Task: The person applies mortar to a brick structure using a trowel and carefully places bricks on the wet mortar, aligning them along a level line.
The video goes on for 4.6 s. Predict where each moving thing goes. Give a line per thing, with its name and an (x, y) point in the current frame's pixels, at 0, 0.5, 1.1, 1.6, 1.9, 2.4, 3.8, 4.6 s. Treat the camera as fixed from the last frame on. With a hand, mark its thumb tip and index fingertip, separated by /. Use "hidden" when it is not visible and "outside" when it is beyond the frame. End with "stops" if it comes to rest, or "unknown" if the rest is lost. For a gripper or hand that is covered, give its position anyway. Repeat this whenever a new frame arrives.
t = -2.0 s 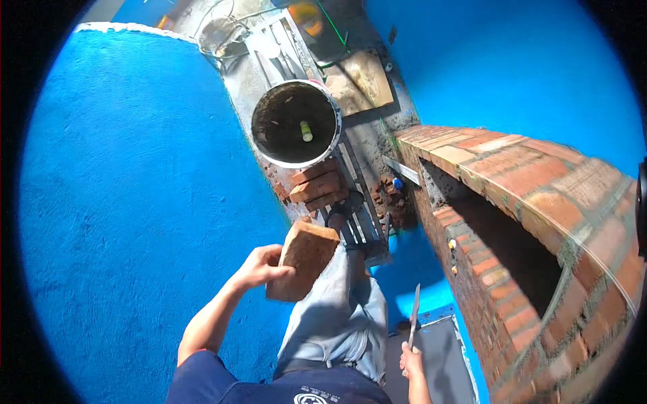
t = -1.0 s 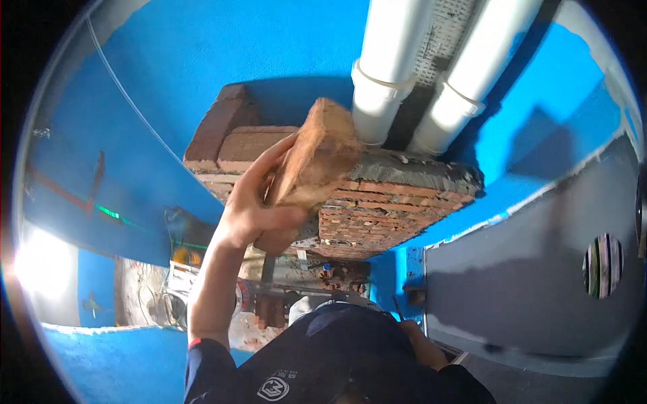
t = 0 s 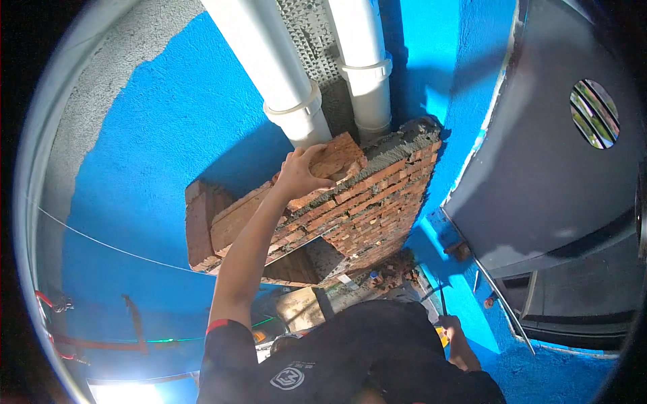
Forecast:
metal brick trowel: (443, 303) (398, 178) (356, 154) (344, 167) (337, 168) (331, 156) (385, 219) (323, 164)
rough orange-red brick: (330, 167) (322, 171) (322, 174) (319, 177) stops
left hand: (333, 186)/(324, 145) (308, 189)/(296, 153) (305, 195)/(297, 158) (304, 195)/(296, 160) (291, 190)/(286, 166) (290, 193)/(286, 168) (288, 193)/(285, 166) (294, 202)/(292, 164)
right hand: (437, 320)/(438, 322) (419, 242)/(416, 234) (378, 214)/(376, 189) (378, 214)/(373, 195) (383, 210)/(377, 194) (382, 197)/(373, 184) (390, 255)/(394, 268) (359, 189)/(350, 173)

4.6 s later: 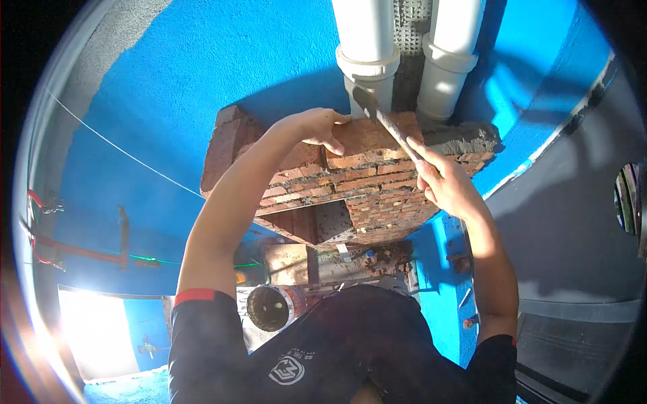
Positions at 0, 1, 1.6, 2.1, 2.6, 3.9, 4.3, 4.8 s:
metal brick trowel: (389, 127) (355, 198) (444, 242) (410, 232) (419, 188) (313, 234) (301, 198) (319, 183)
left hand: (340, 155)/(349, 117) (334, 157)/(348, 119) (331, 186)/(327, 158) (339, 361)/(342, 364) (342, 329)/(344, 328) (357, 333)/(359, 334) (364, 342)/(365, 340) (331, 330)/(334, 331)
right hand: (418, 166)/(411, 147) (391, 213)/(397, 215) (440, 259)/(448, 269) (434, 241)/(443, 239) (439, 200)/(454, 199) (347, 244)/(357, 237) (333, 208)/(341, 195) (349, 204)/(361, 194)

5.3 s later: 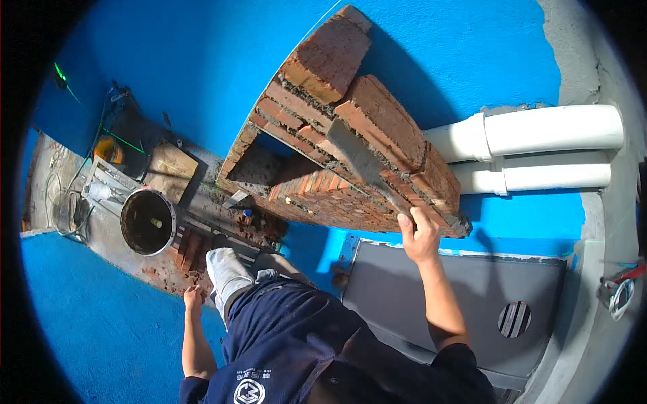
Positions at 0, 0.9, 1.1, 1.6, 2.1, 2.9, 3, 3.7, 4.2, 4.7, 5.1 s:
metal brick trowel: (371, 174) (351, 229) (403, 215) (422, 205) (411, 196) (391, 209) (382, 208) (437, 233) (405, 258) (416, 247) (411, 237)
left hand: (198, 284)/(201, 288) (187, 272)/(191, 275) (188, 276)/(190, 280) (195, 281)/(197, 285) (190, 284)/(192, 291) (185, 281)/(187, 287) (185, 282)/(187, 290) (183, 286)/(184, 293) (181, 266)/(183, 272) (175, 260)/(176, 266) (177, 273)/(177, 279)
right hand: (402, 214)/(410, 215) (386, 255)/(394, 254) (426, 248)/(434, 250) (441, 236)/(448, 240) (432, 227)/(442, 231) (415, 237)/(425, 237) (406, 233)/(421, 232) (441, 256)/(447, 260) (414, 284)/(418, 288) (434, 268)/(440, 272) (425, 263)/(431, 270)

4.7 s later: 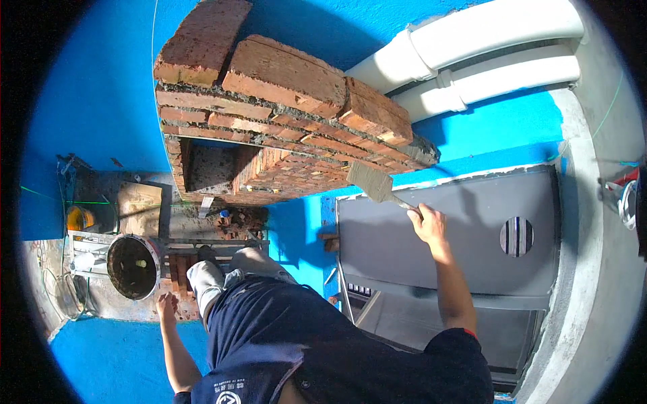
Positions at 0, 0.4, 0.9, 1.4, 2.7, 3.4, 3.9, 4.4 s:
metal brick trowel: (385, 192) (376, 183) (321, 239) hidden (313, 233) (290, 232) (304, 239) (299, 220)
grooved red-brown brick: (182, 275) (182, 275) (182, 275) (182, 275) (182, 275) (182, 272) (179, 274) (192, 294)
left hand: (168, 290)/(171, 295) (175, 302)/(177, 307) (183, 294)/(186, 300) (196, 287)/(198, 290) (211, 292)/(214, 299) (195, 287)/(185, 283) (189, 281)/(183, 279) (200, 302)/(199, 278)
right hand: (411, 208)/(420, 211) (399, 206)/(410, 211) (346, 256)/(355, 258) (340, 264)/(347, 268) (337, 249)/(352, 251) (307, 244)/(317, 247) (327, 250)/(334, 250) (320, 236)/(326, 237)

